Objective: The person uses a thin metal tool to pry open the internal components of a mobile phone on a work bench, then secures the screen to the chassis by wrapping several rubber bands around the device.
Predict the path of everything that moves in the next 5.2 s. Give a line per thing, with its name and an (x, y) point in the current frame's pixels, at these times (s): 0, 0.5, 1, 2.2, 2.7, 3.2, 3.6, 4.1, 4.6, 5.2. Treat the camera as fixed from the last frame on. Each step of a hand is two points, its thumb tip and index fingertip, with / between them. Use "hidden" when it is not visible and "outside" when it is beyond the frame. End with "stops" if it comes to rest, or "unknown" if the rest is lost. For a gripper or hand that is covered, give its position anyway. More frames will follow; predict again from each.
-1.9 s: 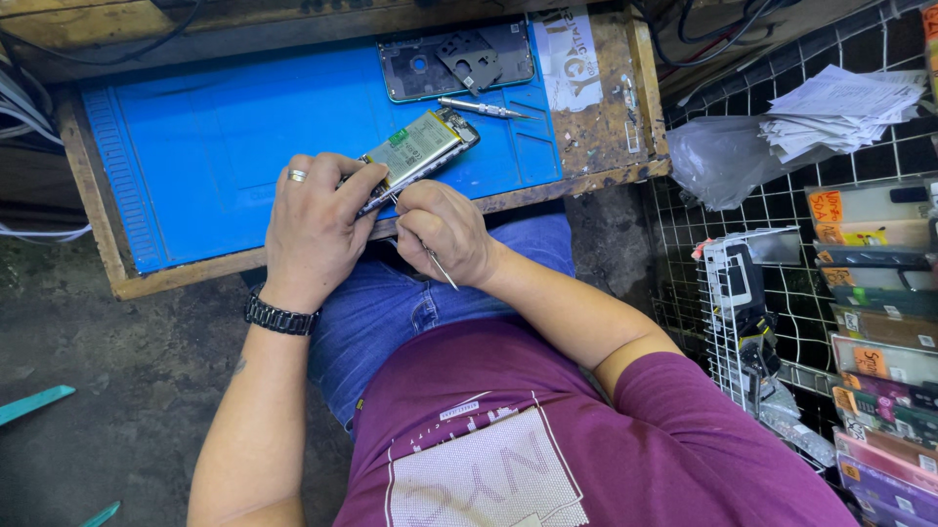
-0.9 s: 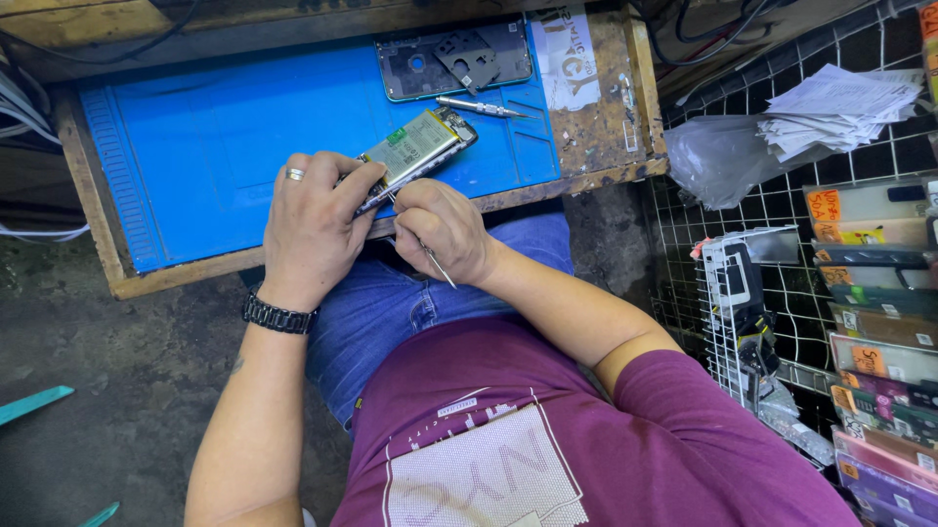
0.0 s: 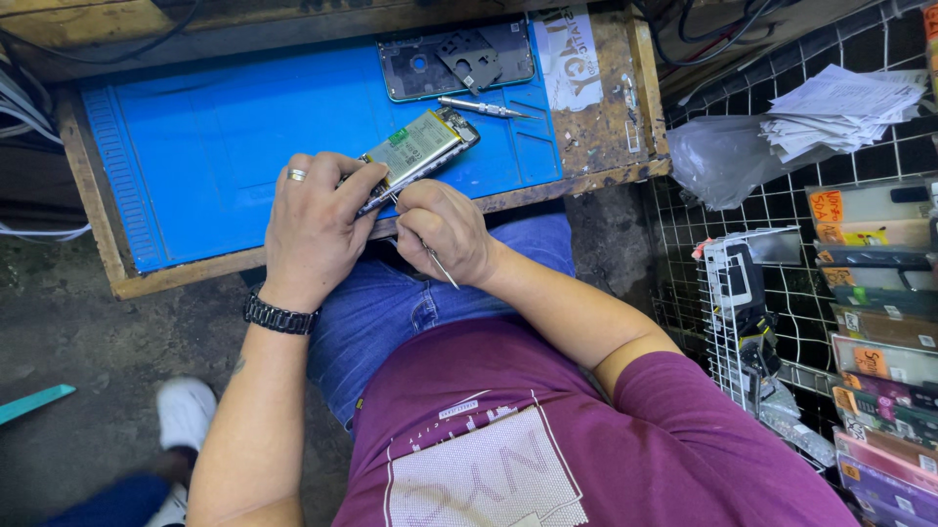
thin dark metal tweezers: (424, 242) (424, 242) (426, 243) (433, 233) (433, 233) (434, 234) (434, 231) (454, 216) (443, 221) (435, 233)
right hand: (394, 224)/(404, 216) (393, 225)/(405, 215) (396, 225)/(406, 215) (403, 213)/(408, 196) (402, 214)/(407, 198) (403, 214)/(408, 198) (403, 215)/(408, 200) (422, 211)/(436, 196) (412, 212)/(424, 203) (403, 217)/(418, 213)

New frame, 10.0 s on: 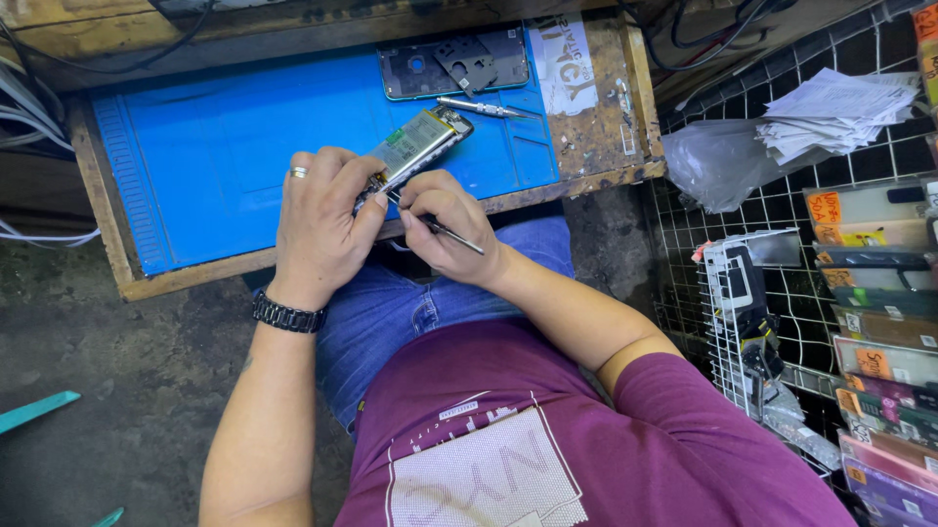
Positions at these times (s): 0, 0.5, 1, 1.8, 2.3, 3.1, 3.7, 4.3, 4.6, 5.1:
thin dark metal tweezers: (437, 225) (487, 241) (464, 224) (450, 215) (445, 220) (446, 220) (438, 229) stops
right hand: (404, 217)/(416, 208) (447, 230)/(440, 198) (428, 289)/(465, 177) (439, 227)/(415, 201) (436, 222)/(420, 189) (435, 223)/(419, 192) (429, 228)/(418, 195) (425, 230)/(406, 191) stops

